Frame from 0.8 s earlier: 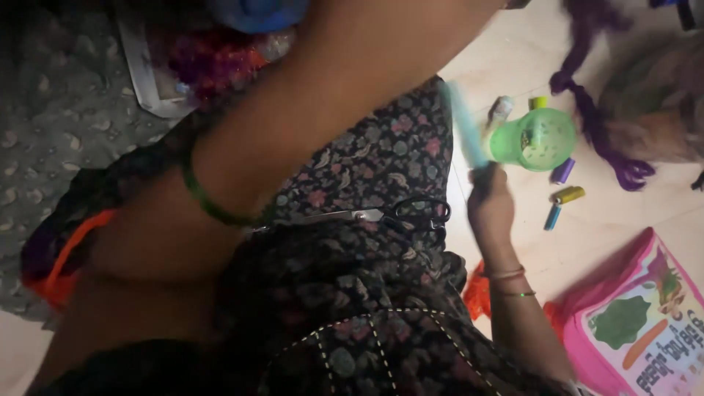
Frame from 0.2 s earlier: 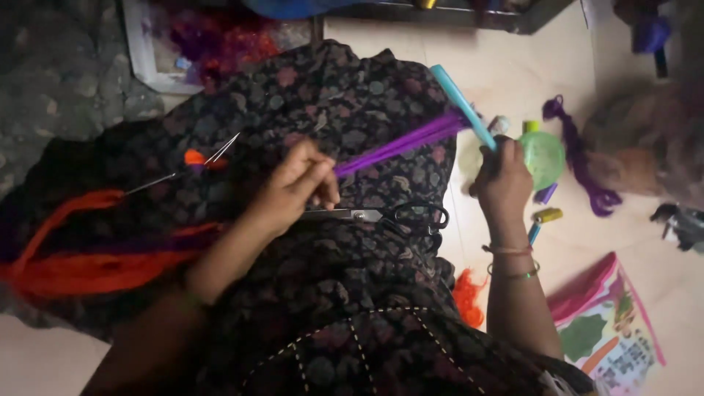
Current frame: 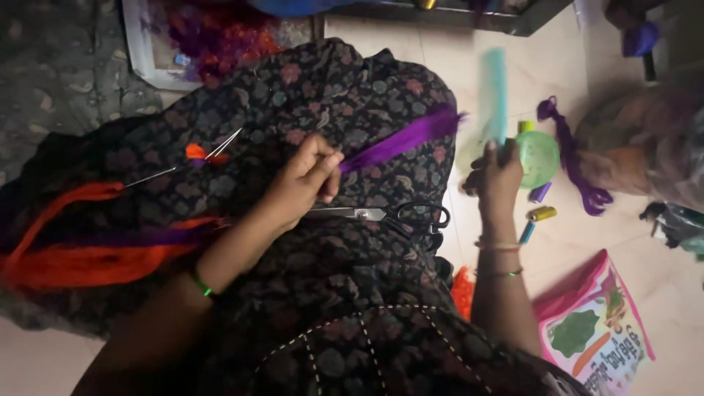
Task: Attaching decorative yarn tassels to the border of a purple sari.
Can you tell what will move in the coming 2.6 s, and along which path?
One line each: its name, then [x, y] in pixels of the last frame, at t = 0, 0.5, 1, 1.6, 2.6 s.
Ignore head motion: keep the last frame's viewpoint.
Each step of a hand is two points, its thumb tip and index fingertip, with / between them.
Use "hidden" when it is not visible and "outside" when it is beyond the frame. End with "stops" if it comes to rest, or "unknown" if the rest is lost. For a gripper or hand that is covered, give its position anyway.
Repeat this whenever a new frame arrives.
light blue comb: [495, 99] [436, 93] [501, 80] [504, 75] [420, 97]
bright purple yarn bundle: [398, 142] [374, 148] [380, 140] [374, 142] [352, 141]
left hand: [334, 157]/[331, 162] [313, 161]/[312, 165] [296, 152]/[293, 156] [291, 154]/[289, 157] [270, 156]/[266, 160]
right hand: [486, 144]/[489, 141] [472, 146]/[476, 142] [486, 144]/[486, 134] [478, 137]/[486, 129] [458, 149]/[461, 136]

